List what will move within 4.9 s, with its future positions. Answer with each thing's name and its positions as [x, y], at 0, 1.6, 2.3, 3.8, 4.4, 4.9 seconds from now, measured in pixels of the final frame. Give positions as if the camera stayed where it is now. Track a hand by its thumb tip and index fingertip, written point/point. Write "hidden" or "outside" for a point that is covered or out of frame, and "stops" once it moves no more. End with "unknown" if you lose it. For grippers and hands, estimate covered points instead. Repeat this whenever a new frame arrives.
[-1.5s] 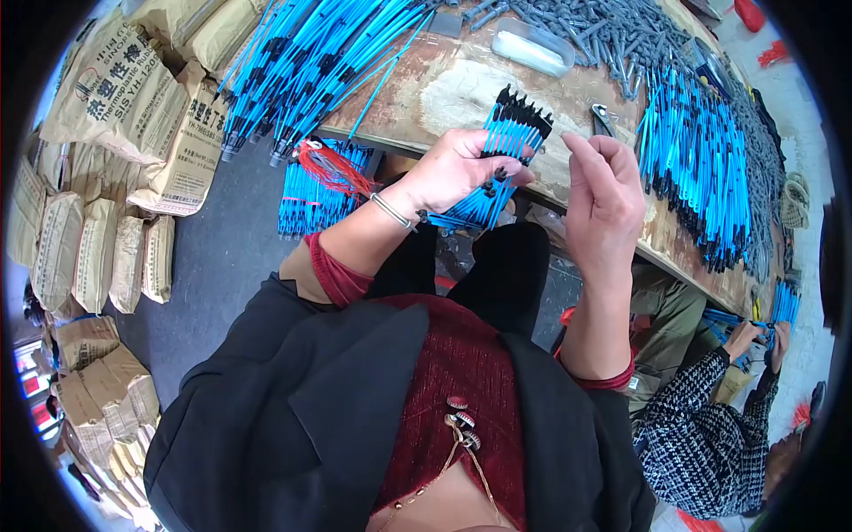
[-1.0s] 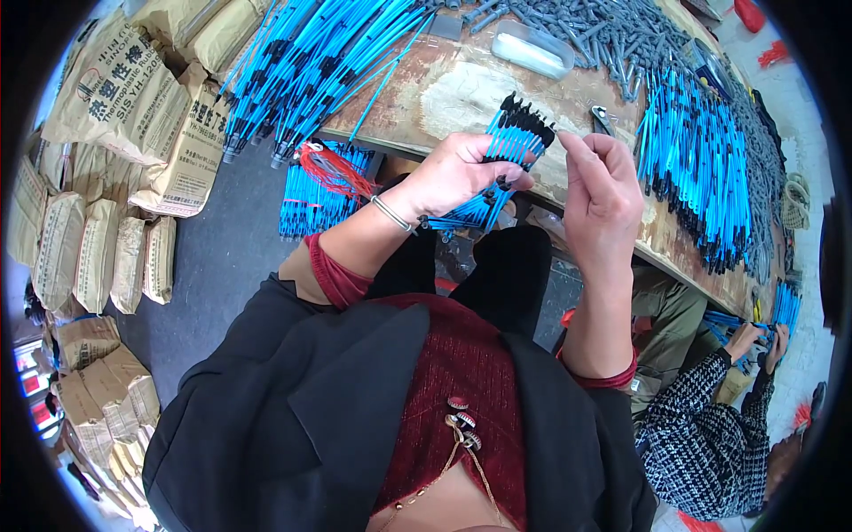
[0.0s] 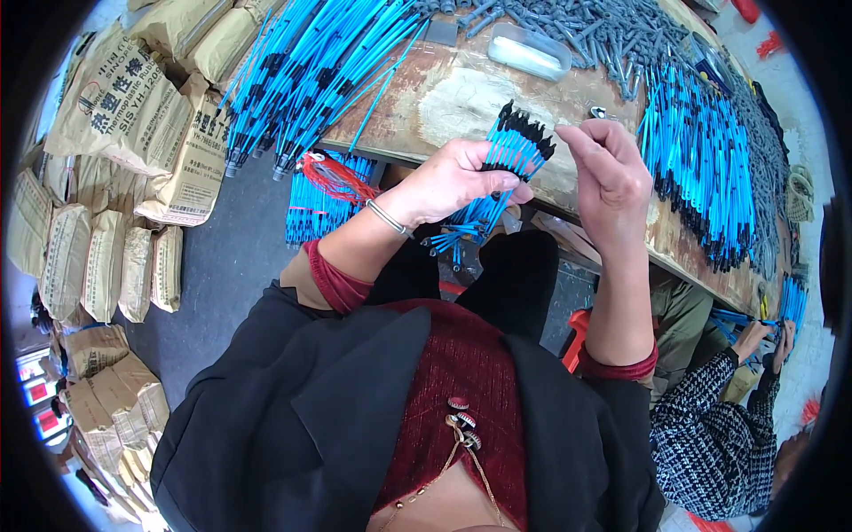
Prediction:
bundle of blue umbrella ribs: [503, 166] [506, 163] [505, 169] [468, 182] [469, 188] [470, 191]
left hand: [517, 179]/[530, 168] [517, 177]/[533, 169] [514, 165]/[535, 172] [482, 197]/[497, 189] stops
right hand: [576, 143]/[566, 127] [565, 139]/[551, 116] [564, 137]/[546, 118] [519, 265]/[519, 264] [511, 255]/[511, 255] [538, 266]/[529, 253]

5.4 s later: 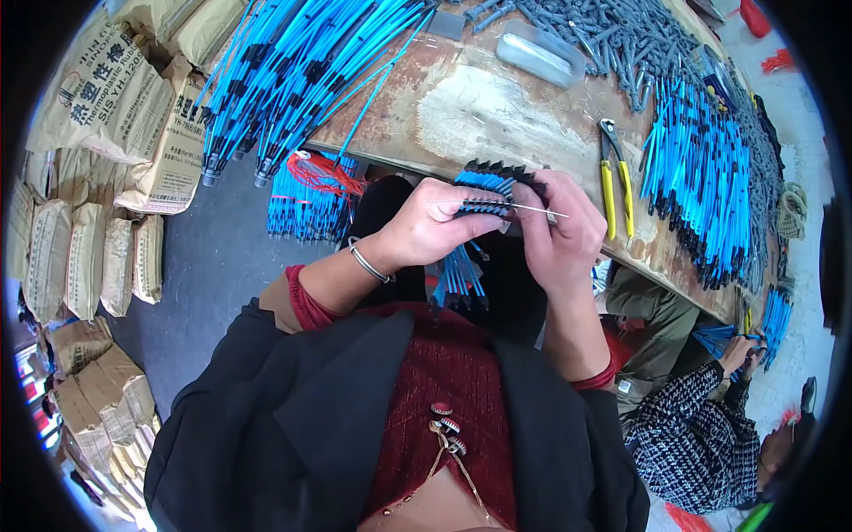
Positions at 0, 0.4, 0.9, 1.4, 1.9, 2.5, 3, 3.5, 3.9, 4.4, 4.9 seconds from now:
thin metal wire: hidden hidden hidden [577, 206] [579, 196] [577, 193] [572, 187] [562, 185] [553, 178] [546, 182] [546, 187]
right hand: [522, 193]/[528, 170] [574, 56]/[569, 47] [544, 51]/[550, 49] [591, 208]/[591, 194] [586, 214]/[595, 199] [595, 207]/[594, 190] [577, 194]/[582, 181] [579, 192]/[579, 182] [571, 191]/[575, 177] [549, 202]/[553, 170] [543, 206]/[543, 168]

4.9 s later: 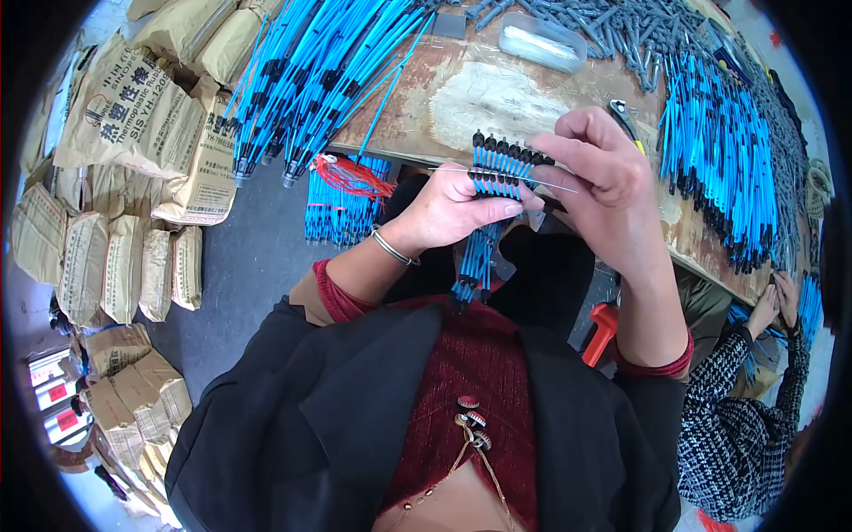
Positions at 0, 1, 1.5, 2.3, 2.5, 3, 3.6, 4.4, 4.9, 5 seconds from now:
bundle of blue umbrella ribs: [495, 188] [497, 191] [498, 188] [505, 121] [488, 228] [491, 244] [503, 246] [499, 239] stops
thin metal wire: [546, 161] hidden hidden hidden hidden [491, 283] [521, 262] [515, 258] [513, 254] [509, 255]
thin metal wire: hidden hidden hidden hidden hidden hidden [576, 179] [559, 161] [556, 158] [555, 155]
left hand: [517, 208]/[530, 200] [518, 212]/[532, 205] [517, 207]/[532, 198] [529, 88]/[549, 76] [517, 220]/[541, 193] [473, 274]/[494, 259] [500, 274]/[525, 266] [495, 270]/[511, 267] stops
right hand: [547, 181]/[538, 141] [522, 165]/[518, 140] [531, 163]/[517, 126] [673, 137]/[678, 102] [630, 85]/[631, 69] [550, 33]/[557, 40] [594, 193]/[584, 176] [585, 182]/[573, 166] [582, 179]/[570, 163] [578, 174]/[567, 160]

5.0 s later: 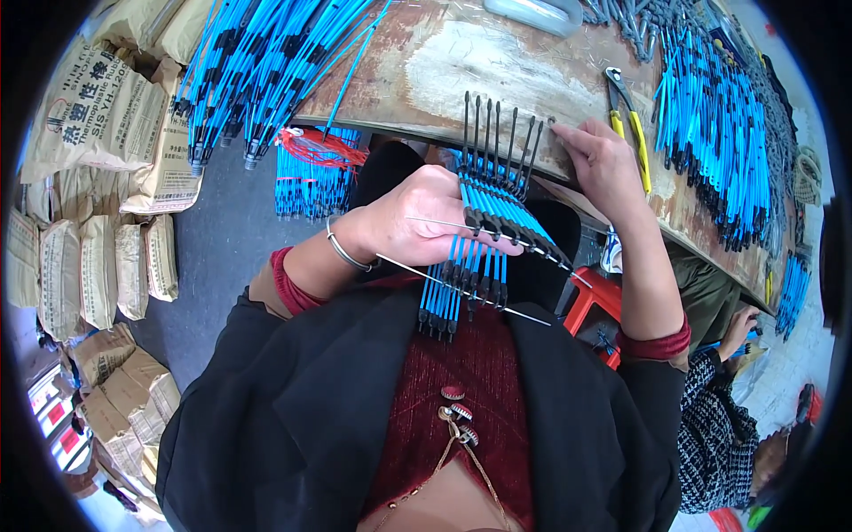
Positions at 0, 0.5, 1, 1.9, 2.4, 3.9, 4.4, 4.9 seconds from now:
bundle of blue umbrella ribs: [490, 213] [482, 209] [485, 211] [482, 205] [481, 199] [476, 193] [479, 194] [471, 217]
thin metal wire: [503, 235] [488, 233] [500, 230] [495, 215] [491, 204] [487, 196] [494, 204] hidden
thin metal wire: [546, 122] [533, 112] [534, 123] [542, 121] [535, 116] [510, 112] [502, 101] [482, 87]
left hand: [485, 249]/[506, 244] [478, 245]/[501, 243] [479, 246]/[504, 245] [480, 240]/[508, 235] [479, 238]/[506, 228] [477, 235]/[503, 223] [478, 237]/[505, 227] [465, 260]/[488, 251]
right hand: [572, 144]/[559, 128] [557, 126]/[543, 110] [568, 135]/[545, 119] [566, 127]/[554, 121] [562, 121]/[547, 113] [542, 119]/[522, 108] [534, 113]/[519, 104] [527, 125]/[490, 109]

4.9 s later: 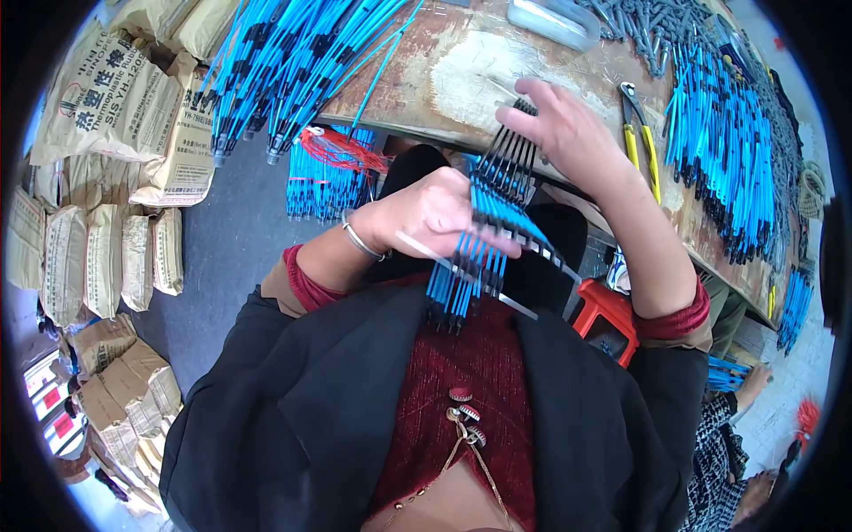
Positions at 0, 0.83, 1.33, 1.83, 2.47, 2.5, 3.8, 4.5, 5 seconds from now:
bundle of blue umbrella ribs: [494, 215] [504, 257] [519, 227] [506, 231] [508, 210] [510, 209] [507, 205] [496, 224] [499, 219]
gray plastic umbrella runner: hidden hidden hidden hidden hidden hidden [591, 5] [493, 154] [501, 159]
thin metal wire: [506, 92] [525, 205] [543, 177] hidden hidden hidden hidden hidden hidden
left hand: [489, 256]/[512, 248] [511, 272]/[524, 266] [492, 246]/[498, 221] [507, 216]/[511, 208] outside outside outside [482, 167]/[515, 140] [486, 164]/[525, 144]
right hand: [548, 131]/[513, 114] [501, 282]/[500, 236] [491, 227]/[534, 207] [486, 222]/[507, 204] [493, 202]/[515, 195] [494, 201]/[516, 194] [492, 198]/[510, 190] [487, 211]/[505, 199] unknown

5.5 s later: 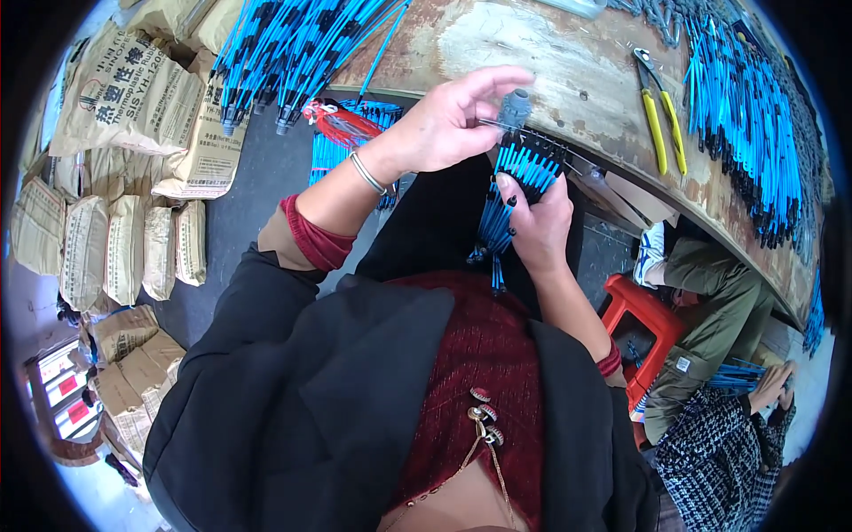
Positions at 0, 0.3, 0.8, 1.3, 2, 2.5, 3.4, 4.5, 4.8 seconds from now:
bundle of blue umbrella ribs: [516, 186] [514, 185] [509, 191] [501, 190] [498, 183] [489, 189] [518, 189] [476, 189] [478, 202]
gray plastic umbrella runner: [514, 110] [509, 111] [499, 117] [490, 121] [485, 116] [472, 122] [526, 120] [463, 126] [469, 129]
left hand: [497, 139]/[528, 94] [502, 152]/[520, 94] [504, 149]/[511, 96] [488, 147]/[490, 108] [485, 144]/[485, 106] [462, 146]/[478, 109] [508, 134]/[507, 104] [462, 146]/[465, 111] [486, 153]/[477, 121]
right hand: [503, 176]/[521, 165] [501, 175]/[522, 162] [493, 178]/[518, 165] [497, 173]/[515, 158] [495, 162]/[518, 150] [487, 163]/[490, 156] [524, 158]/[507, 158] [474, 172]/[495, 149] [482, 174]/[495, 149]

